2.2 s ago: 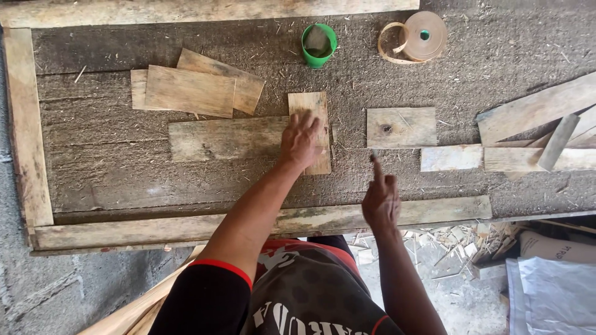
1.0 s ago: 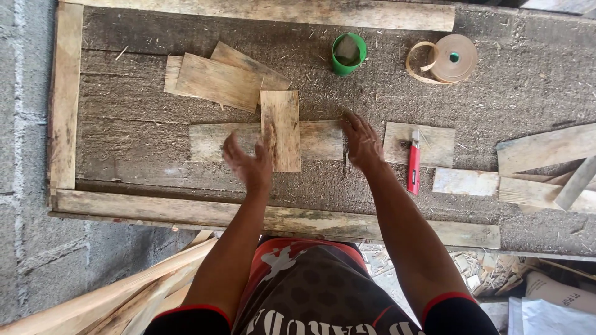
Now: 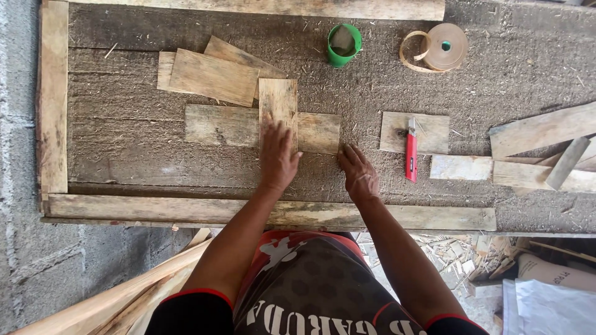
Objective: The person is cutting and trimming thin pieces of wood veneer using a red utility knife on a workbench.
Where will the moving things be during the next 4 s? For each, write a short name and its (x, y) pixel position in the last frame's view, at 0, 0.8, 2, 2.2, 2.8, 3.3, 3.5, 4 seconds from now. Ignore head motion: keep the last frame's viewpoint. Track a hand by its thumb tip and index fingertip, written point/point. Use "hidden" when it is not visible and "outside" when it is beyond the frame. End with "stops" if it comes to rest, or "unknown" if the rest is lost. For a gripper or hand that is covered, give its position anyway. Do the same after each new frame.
thin veneer sliver: hidden (344, 159) (354, 176) (355, 179) (358, 173) (450, 219) (483, 250) hidden
left hand: (300, 149)/(285, 125) (333, 152)/(329, 139) (318, 178)/(326, 165) (301, 183)/(300, 168) (247, 186)/(234, 173) (227, 166)/(211, 156) (219, 164)/(201, 155) (227, 154)/(221, 157)
right hand: (353, 164)/(339, 151) (351, 162)/(347, 162) (352, 176)/(352, 173) (355, 178)/(355, 179) (363, 182)/(357, 176) (447, 217)/(452, 215) (485, 247)/(488, 249) (364, 185)/(361, 183)

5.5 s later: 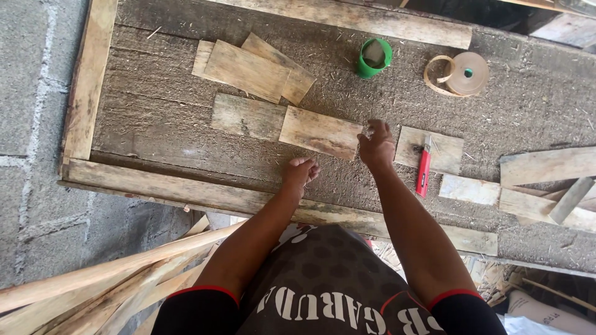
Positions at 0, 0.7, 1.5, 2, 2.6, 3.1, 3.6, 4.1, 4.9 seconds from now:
red utility knife: (424, 167) (424, 167) (424, 167) (427, 166) (426, 156) (433, 157) stops
short tan veneer piece: (320, 133) (314, 144) (351, 149) (318, 134) (315, 131) (315, 132) (322, 130) stops
long grayish veneer strip: (275, 124) (269, 122) (403, 134) (372, 143) (367, 140) (364, 133) stops
left hand: (313, 160)/(314, 160) (303, 161)/(305, 160) (315, 160)/(312, 159) (282, 129)/(279, 121) (276, 127)/(274, 118) (271, 144)/(266, 126) (263, 121)/(267, 121) (275, 129)/(274, 116) (283, 125)/(278, 112)
right hand: (359, 137)/(366, 126) (330, 145)/(334, 137) (338, 166)/(336, 168) (415, 182)/(438, 176) (403, 164)/(416, 159) (349, 143)/(358, 124) (367, 133)/(362, 130) (359, 139)/(367, 128) (360, 138)/(364, 133)

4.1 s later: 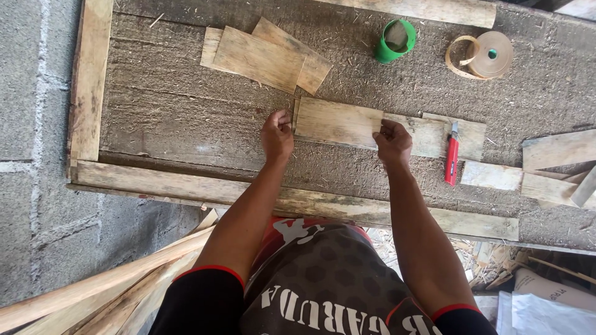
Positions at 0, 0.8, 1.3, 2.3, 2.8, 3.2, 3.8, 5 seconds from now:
left hand: (285, 126)/(284, 112) (293, 121)/(288, 107) (294, 119)/(288, 106) (294, 119)/(283, 103) (294, 119)/(287, 104) (298, 125)/(299, 110) (302, 126)/(304, 120) (299, 112)/(300, 102)

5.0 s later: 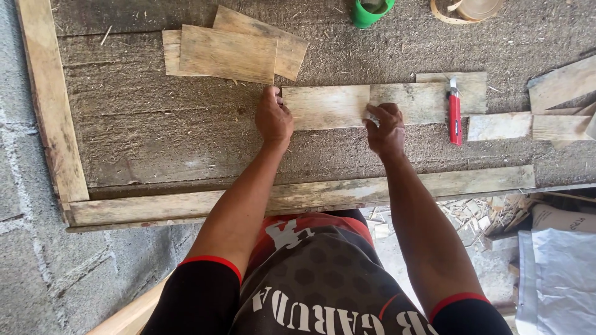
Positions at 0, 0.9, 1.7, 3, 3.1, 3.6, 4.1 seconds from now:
red utility knife: (454, 113) (454, 113) (454, 113) (454, 113) (453, 109) (425, 110) (374, 111)
left hand: (280, 103)/(277, 92) (278, 110)/(269, 92) (290, 128)/(271, 120) (358, 126)/(362, 106) (360, 127)/(361, 106) (358, 124)/(361, 106) (354, 124)/(363, 98)
right hand: (365, 122)/(367, 108) (369, 121)/(370, 110) (370, 121)/(372, 111) (434, 115)/(445, 103) (445, 120)/(460, 109) (431, 115)/(425, 115) (385, 131)/(387, 102)

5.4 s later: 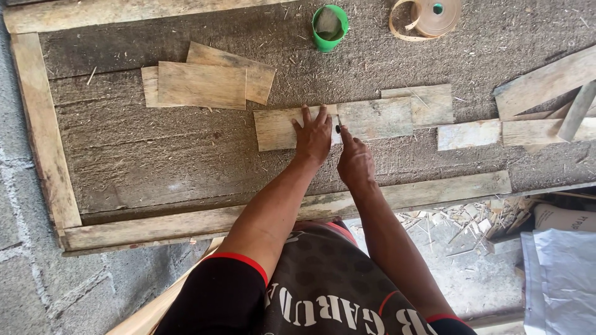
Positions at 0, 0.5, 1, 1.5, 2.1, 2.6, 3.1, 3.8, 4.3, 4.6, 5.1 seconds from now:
red utility knife: (342, 132) (343, 145) (343, 155) (342, 154) (343, 160) (346, 148) (340, 123) (338, 123) (339, 134) (340, 143) (341, 164)
left hand: (314, 132)/(328, 114) (322, 133)/(329, 114) (324, 137)/(329, 133) (328, 139)/(334, 140) (331, 141)/(330, 143) (327, 141)/(331, 144) (327, 141)/(330, 143) (330, 144)/(331, 140) (327, 146)/(329, 143) (327, 144)/(331, 138) (333, 144)/(332, 140)
right hand: (354, 152)/(344, 129) (356, 164)/(345, 142) (356, 175)/(346, 150) (354, 177)/(345, 152) (355, 186)/(346, 157) (354, 162)/(348, 144) (342, 143)/(346, 118) (347, 134)/(341, 119) (349, 146)/(343, 132) (351, 155)/(342, 141) (354, 184)/(345, 164)

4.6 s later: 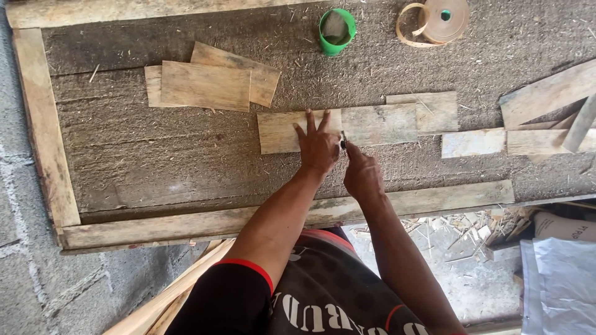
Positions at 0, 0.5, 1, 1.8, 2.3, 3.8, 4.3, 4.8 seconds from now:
red utility knife: (346, 146) (346, 167) (350, 131) (347, 126) (346, 124) (374, 193) (383, 191) (383, 191)
right hand: (356, 159)/(347, 145) (358, 188)/(349, 167) (354, 143)/(353, 127) (345, 143)/(352, 122) (347, 144)/(350, 121) (383, 194)/(379, 187) (424, 133)/(426, 129) (414, 128)/(413, 128)

